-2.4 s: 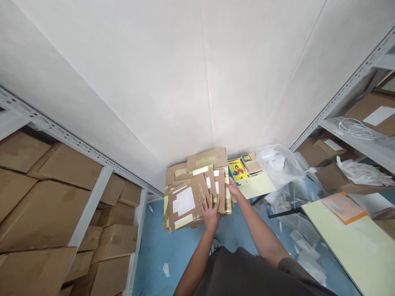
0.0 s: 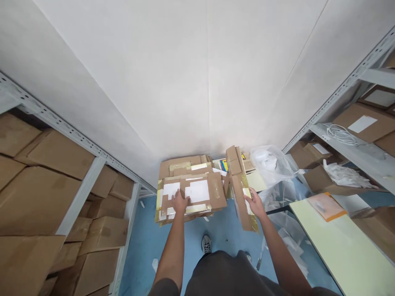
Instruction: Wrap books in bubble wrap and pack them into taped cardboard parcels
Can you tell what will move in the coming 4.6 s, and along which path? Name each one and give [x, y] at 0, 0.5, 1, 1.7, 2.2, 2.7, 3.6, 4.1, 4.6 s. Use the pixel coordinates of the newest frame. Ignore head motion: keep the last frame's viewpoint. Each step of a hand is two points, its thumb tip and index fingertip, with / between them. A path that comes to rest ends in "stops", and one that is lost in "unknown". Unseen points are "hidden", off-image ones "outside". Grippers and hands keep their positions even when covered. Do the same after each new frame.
brown cardboard box with white labels: [241, 187] [252, 187] [317, 206] [367, 234] [344, 222] [354, 229] outside [389, 246] [394, 248]
flattened cardboard box with yellowish tape: [194, 194] [199, 189] [208, 187] hidden hidden hidden hidden hidden hidden
left hand: [186, 196]/[177, 189] [198, 186]/[192, 180] [273, 200]/[269, 197] [321, 204]/[318, 201] unknown
right hand: [244, 195]/[244, 186] [262, 195]/[264, 187] [362, 234]/[355, 223] outside [376, 264]/[389, 266] [322, 241]/[338, 238] outside outside outside

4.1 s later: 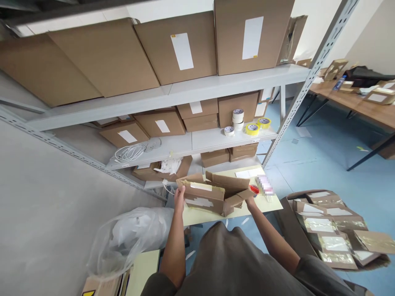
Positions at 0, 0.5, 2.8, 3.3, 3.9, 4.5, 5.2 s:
brown cardboard box with white labels: [214, 193] [215, 193] [221, 201] [220, 199] [219, 201] [223, 205] [237, 200]
orange and blue tape dispenser: [254, 190] [254, 190] [254, 190] [254, 190] [254, 190] [246, 187] [256, 182]
left hand: [184, 185]/[185, 186] [196, 195]/[191, 191] [203, 180]/[204, 180] [206, 192]/[202, 186] [206, 198]/[203, 195] [207, 199]/[205, 201] [220, 197]/[217, 195]
right hand: [242, 189]/[240, 185] [237, 182]/[235, 176] [239, 195]/[239, 187] unknown

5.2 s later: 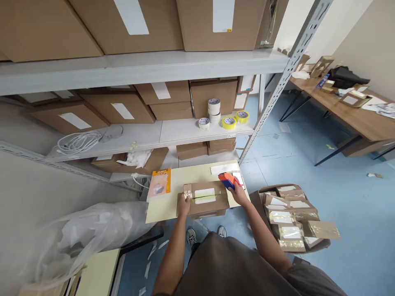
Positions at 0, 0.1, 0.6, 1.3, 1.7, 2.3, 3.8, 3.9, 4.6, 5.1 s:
orange and blue tape dispenser: [227, 180] [223, 182] [211, 192] [211, 191] [216, 190] [218, 190] [253, 190] [255, 191] [233, 182] [234, 184]
left hand: [188, 196]/[186, 194] [189, 193]/[187, 191] [195, 187]/[189, 182] [198, 180]/[199, 183] [189, 184]/[192, 184] [186, 187]/[187, 190] [193, 185]/[192, 189] [193, 185]/[192, 189] [193, 185]/[192, 185] [191, 187]/[190, 190]
right hand: [229, 187]/[229, 181] [226, 189]/[225, 182] [212, 198]/[212, 192] [211, 195]/[213, 191] [215, 191]/[223, 191] [216, 193]/[223, 192] [252, 192]/[259, 192] [253, 193]/[260, 192] [235, 190]/[237, 185] [234, 190]/[236, 186]

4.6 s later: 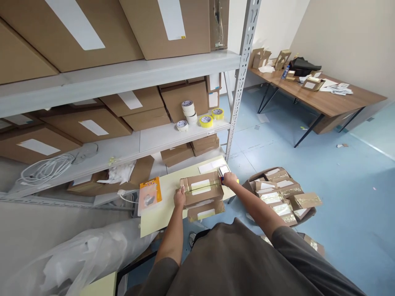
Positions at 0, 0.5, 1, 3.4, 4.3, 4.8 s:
brown cardboard box with white labels: [202, 195] [201, 197] [197, 205] [182, 184] [181, 185] [182, 188]
orange and blue tape dispenser: [221, 176] [221, 178] [218, 189] hidden [216, 184] [216, 184]
left hand: [183, 187]/[183, 188] [181, 190]/[182, 193] [177, 196]/[178, 197] [173, 200]/[162, 195] [176, 206]/[170, 193] [167, 202]/[170, 201]
right hand: [224, 182]/[225, 178] [222, 183]/[224, 179] [219, 188]/[222, 189] [206, 185]/[206, 175] [204, 193]/[205, 180] [202, 178]/[204, 172]

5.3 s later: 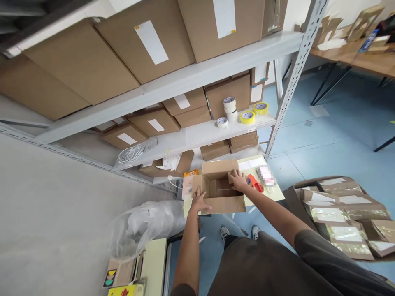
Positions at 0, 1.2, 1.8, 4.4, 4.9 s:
brown cardboard box with white labels: [219, 187] [222, 181] [224, 181] [238, 184] [238, 184]
orange book in bubble wrap: [189, 183] [189, 183] [189, 183] [187, 184] [177, 191]
left hand: [211, 211]/[206, 195] [217, 198]/[211, 198] [216, 198]/[209, 187] [188, 196]/[187, 193] [174, 201]/[174, 195]

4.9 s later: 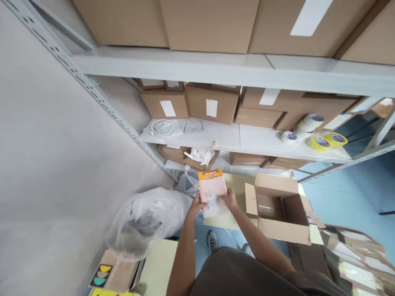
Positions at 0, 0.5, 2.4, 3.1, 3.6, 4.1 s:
brown cardboard box with white labels: [279, 209] [279, 209] [249, 196] [251, 197] [249, 190] [248, 193]
orange book in bubble wrap: [213, 192] [265, 194] [249, 199] [249, 199] hidden hidden
left hand: [208, 204]/[206, 194] [256, 200]/[254, 194] unknown
right hand: [221, 196]/[226, 192] [276, 201]/[280, 197] [289, 206]/[284, 206] [269, 207]/[269, 199] [271, 204]/[276, 198] [265, 207]/[271, 200]

